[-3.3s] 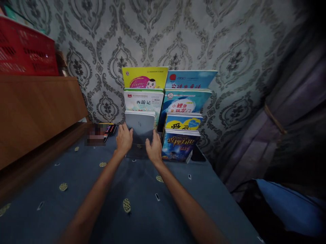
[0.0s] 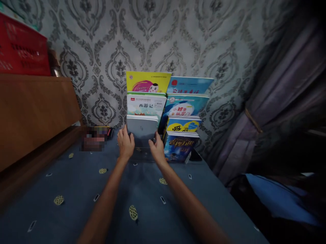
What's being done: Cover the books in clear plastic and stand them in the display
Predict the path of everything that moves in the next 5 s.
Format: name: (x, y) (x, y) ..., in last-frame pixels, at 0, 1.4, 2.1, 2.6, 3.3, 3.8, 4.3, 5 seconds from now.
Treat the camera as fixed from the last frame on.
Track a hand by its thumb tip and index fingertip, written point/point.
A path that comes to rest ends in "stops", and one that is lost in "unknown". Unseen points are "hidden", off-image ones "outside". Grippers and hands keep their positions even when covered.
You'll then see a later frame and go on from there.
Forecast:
red and black paperback book: (97, 138) (97, 138) (99, 137) (99, 139) (98, 142) (100, 154) (98, 164) (101, 168)
left hand: (131, 133)/(127, 125) (116, 142)/(117, 134) (110, 138)/(108, 133) unknown

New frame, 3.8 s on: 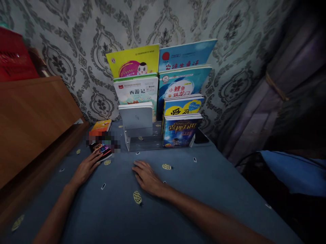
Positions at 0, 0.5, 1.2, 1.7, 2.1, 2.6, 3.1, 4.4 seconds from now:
red and black paperback book: (102, 149) (101, 158) (106, 161) (116, 171) (131, 177) (157, 175) (167, 175) (174, 178)
left hand: (100, 162)/(103, 154) (99, 164)/(101, 157) (101, 151)/(99, 148) (109, 160)/(105, 156) (119, 168)/(113, 168) (137, 175)/(131, 178) (148, 180)/(147, 181) (145, 167)/(150, 164)
right hand: (136, 175)/(131, 170) (136, 176)/(130, 170) (162, 172)/(156, 165) (162, 172)/(156, 165) (163, 169)/(157, 163) (166, 165)/(161, 159) (173, 161)/(169, 158) (163, 174)/(159, 167)

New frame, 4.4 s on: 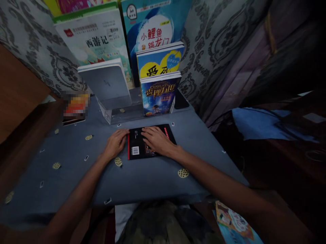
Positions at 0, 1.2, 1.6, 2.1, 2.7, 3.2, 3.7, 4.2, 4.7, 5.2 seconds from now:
left hand: (125, 136)/(131, 133) (123, 136)/(129, 130) (123, 136)/(129, 129) (123, 136)/(128, 128) (124, 136)/(128, 128) (134, 151)/(132, 132) (132, 154)/(134, 137) (128, 135)/(132, 129) (135, 132)/(140, 128) (152, 154)/(165, 154)
right hand: (143, 139)/(139, 135) (133, 160)/(123, 160) (130, 148)/(124, 145) (130, 143)/(126, 137) (147, 137)/(143, 131) (161, 133)/(157, 127) (164, 133)/(159, 128) (170, 150)/(163, 147) (167, 146)/(160, 143) (169, 144)/(162, 141)

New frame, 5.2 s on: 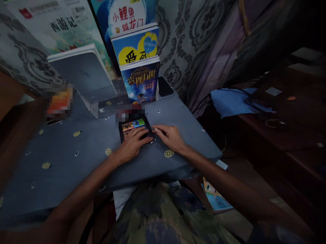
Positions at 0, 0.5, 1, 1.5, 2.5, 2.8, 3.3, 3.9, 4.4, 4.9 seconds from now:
red and black paperback book: (135, 130) (135, 129) (125, 133) (117, 135) (119, 133) stops
left hand: (141, 141)/(153, 139) (131, 148)/(144, 145) (108, 148)/(116, 148) (128, 131)/(126, 126) (135, 122)/(133, 124) (135, 122)/(133, 124) (135, 122)/(132, 125) (135, 124)/(133, 126) (135, 125)/(133, 126) (137, 127)/(133, 126)
right hand: (155, 129)/(148, 128) (155, 130)/(148, 129) (138, 148)/(133, 148) (136, 119)/(131, 118) (143, 107)/(138, 107) (143, 108)/(138, 107) (143, 108)/(138, 107) (143, 108)/(139, 108) (142, 109)/(138, 109) (140, 118)/(138, 120)

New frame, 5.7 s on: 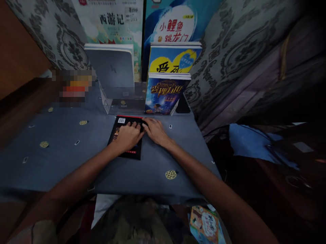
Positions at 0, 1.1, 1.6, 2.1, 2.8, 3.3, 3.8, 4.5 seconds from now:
left hand: (142, 133)/(139, 128) (135, 158)/(138, 149) (134, 156)/(137, 152) (135, 156)/(138, 151) (136, 157)/(139, 151) (135, 157)/(138, 152) (135, 158)/(138, 152) (136, 142)/(141, 137)
right hand: (143, 125)/(141, 121) (144, 147)/(137, 141) (145, 149)/(137, 146) (145, 149)/(138, 147) (145, 152)/(137, 151) (144, 155)/(136, 154) (142, 160)/(135, 159) (138, 160)/(136, 160)

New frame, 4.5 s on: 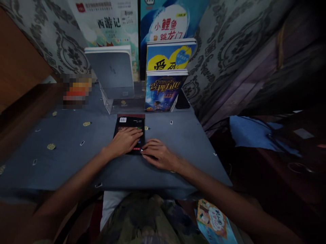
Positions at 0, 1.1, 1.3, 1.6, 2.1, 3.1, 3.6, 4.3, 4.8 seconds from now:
red and black paperback book: (129, 134) (129, 134) (128, 134) (129, 134) (130, 134) (129, 132) (130, 129) (133, 122) (133, 129)
left hand: (138, 139)/(143, 134) (128, 125)/(132, 120) (122, 124)/(123, 118) (121, 123)/(122, 119) (119, 122)/(121, 116) (123, 126)/(124, 117) (123, 123)/(123, 112) (124, 127)/(126, 114) (126, 132)/(131, 125)
right hand: (142, 156)/(139, 156) (142, 153)/(140, 153) (142, 151)/(139, 151) (142, 144)/(139, 141) (140, 131)/(137, 129) (141, 131)/(140, 122) (141, 129)/(140, 127) (145, 123)/(144, 123) (150, 127)/(143, 124)

